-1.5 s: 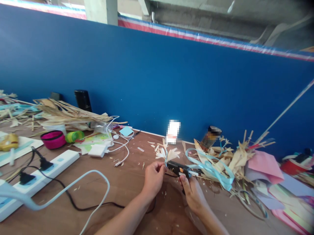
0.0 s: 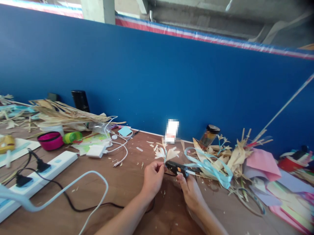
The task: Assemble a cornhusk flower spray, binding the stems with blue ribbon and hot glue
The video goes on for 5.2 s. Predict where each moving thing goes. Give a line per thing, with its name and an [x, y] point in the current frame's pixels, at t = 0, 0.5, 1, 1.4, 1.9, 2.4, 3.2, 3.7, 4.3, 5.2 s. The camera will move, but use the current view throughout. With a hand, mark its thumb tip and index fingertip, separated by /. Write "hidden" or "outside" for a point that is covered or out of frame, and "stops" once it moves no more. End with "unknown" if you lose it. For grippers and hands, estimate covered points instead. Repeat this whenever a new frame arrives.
cornhusk flower spray: [165, 154] [162, 151] [168, 154] [168, 153] [169, 155] [168, 156] [171, 157] [172, 157] [179, 154] [174, 157]
black hot glue gun: [178, 170] [203, 185] [222, 210] stops
light blue ribbon: [204, 164] [184, 170] [185, 171] [198, 164] [198, 165] [197, 165] [198, 165] [198, 165] [202, 165] [198, 165]
left hand: [164, 164]/[166, 166] [162, 162]/[164, 164] [167, 165]/[169, 168] [168, 165]/[169, 167] [167, 167]/[169, 166] [166, 169]/[168, 171] [169, 172]/[172, 169] [169, 170]/[173, 172] [173, 165]/[176, 164] [172, 168]/[174, 165]
right hand: [181, 173]/[176, 173] [211, 195]/[204, 185] [208, 188]/[202, 178] [172, 165]/[168, 165] [170, 166]/[167, 167] [169, 169]/[165, 167] [173, 166]/[169, 168] [173, 165]/[170, 166] [176, 162]/[173, 164] [174, 164]/[171, 170]

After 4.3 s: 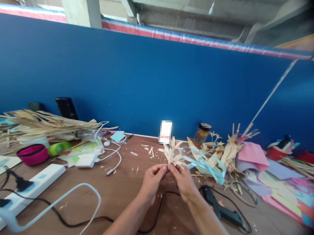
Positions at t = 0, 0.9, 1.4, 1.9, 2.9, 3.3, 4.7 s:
cornhusk flower spray: [172, 155] [168, 159] [166, 159] [165, 160] [167, 157] [166, 158] [170, 158]
left hand: [167, 167]/[170, 166] [166, 171]/[168, 167] [165, 171]/[167, 172] [164, 171]/[165, 170] [168, 171]/[167, 172] [168, 172]/[165, 173] [166, 175]/[168, 170]
right hand: [170, 164]/[167, 166] [168, 166]/[166, 172] [166, 168]/[167, 173] [166, 170]/[165, 170] [168, 167]/[168, 172] stops

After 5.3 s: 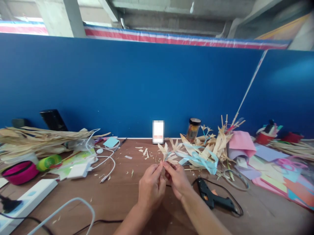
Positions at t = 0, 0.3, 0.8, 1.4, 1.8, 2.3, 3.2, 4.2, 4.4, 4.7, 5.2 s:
cornhusk flower spray: [168, 153] [170, 152] [163, 154] [162, 156] [159, 156] [161, 155] [147, 152] hidden hidden hidden [150, 156]
light blue ribbon: [188, 159] [188, 159] [184, 159] [184, 160] [183, 160] [184, 160] [163, 161] hidden hidden hidden [185, 169]
left hand: [160, 176]/[165, 163] [155, 166]/[157, 160] [160, 168]/[160, 163] [159, 169]/[160, 163] [157, 168]/[159, 164] [157, 167]/[159, 166] [150, 163]/[150, 166] unknown
right hand: [164, 162]/[163, 167] [166, 160]/[166, 163] [161, 164]/[160, 168] [159, 165]/[157, 170] [159, 165]/[156, 166] [161, 165]/[159, 165] [172, 156]/[171, 155] [253, 216]/[245, 214] [253, 216]/[246, 213] unknown

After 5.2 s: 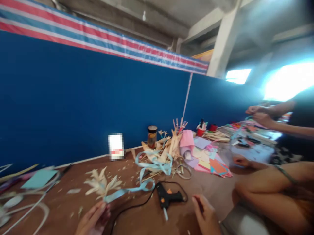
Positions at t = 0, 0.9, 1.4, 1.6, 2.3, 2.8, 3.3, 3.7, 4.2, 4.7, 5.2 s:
black hot glue gun: [167, 196] [162, 185] [133, 203] [124, 206] [122, 203] [123, 204] stops
light blue ribbon: [143, 183] [139, 186] [136, 179] [138, 186] [136, 181] stops
left hand: [106, 208]/[104, 204] [106, 205]/[107, 205] [104, 205]/[107, 208] [104, 205]/[108, 206] [106, 204]/[109, 206] [105, 204]/[109, 204] stops
right hand: [193, 200]/[190, 198] [164, 195]/[158, 188] [135, 214]/[130, 214] [125, 218]/[120, 220] [127, 207]/[122, 214] [128, 209]/[124, 215] [128, 210]/[125, 216] [128, 210]/[125, 216] [127, 210]/[124, 215] [127, 210]/[125, 217] [128, 210]/[126, 219]

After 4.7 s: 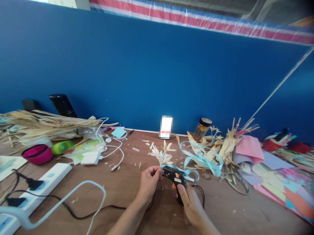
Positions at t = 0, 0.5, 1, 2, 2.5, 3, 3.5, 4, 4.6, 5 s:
black hot glue gun: [175, 177] [177, 177] [177, 178] [176, 175] [176, 174] [175, 175] [174, 176] [175, 175] [193, 186] [229, 201]
right hand: [180, 184]/[174, 187] [182, 185]/[176, 189] [182, 186]/[175, 185] [184, 180]/[175, 183] [184, 180]/[176, 187] [183, 181]/[176, 187] [182, 181]/[176, 186] [183, 180]/[175, 183] [198, 196]/[196, 189] [230, 210]/[234, 203]

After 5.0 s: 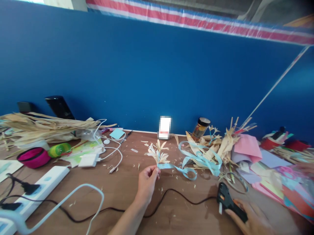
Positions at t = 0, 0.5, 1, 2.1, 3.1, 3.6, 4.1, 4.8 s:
cornhusk flower spray: [158, 155] [162, 156] [161, 156] [166, 159] [168, 155] [165, 156] stops
left hand: [159, 168]/[160, 169] [162, 170]/[164, 172] [161, 170]/[164, 170] [161, 172]/[164, 175] [168, 177]/[173, 168] [165, 170]/[165, 167] [163, 171]/[165, 167] [165, 172]/[167, 169]
right hand: [229, 210]/[233, 202] [183, 187]/[175, 179] [167, 169]/[163, 167] [163, 171]/[162, 170] [169, 165]/[167, 168] [165, 166]/[165, 170] [164, 169]/[162, 170] [167, 170]/[164, 172]

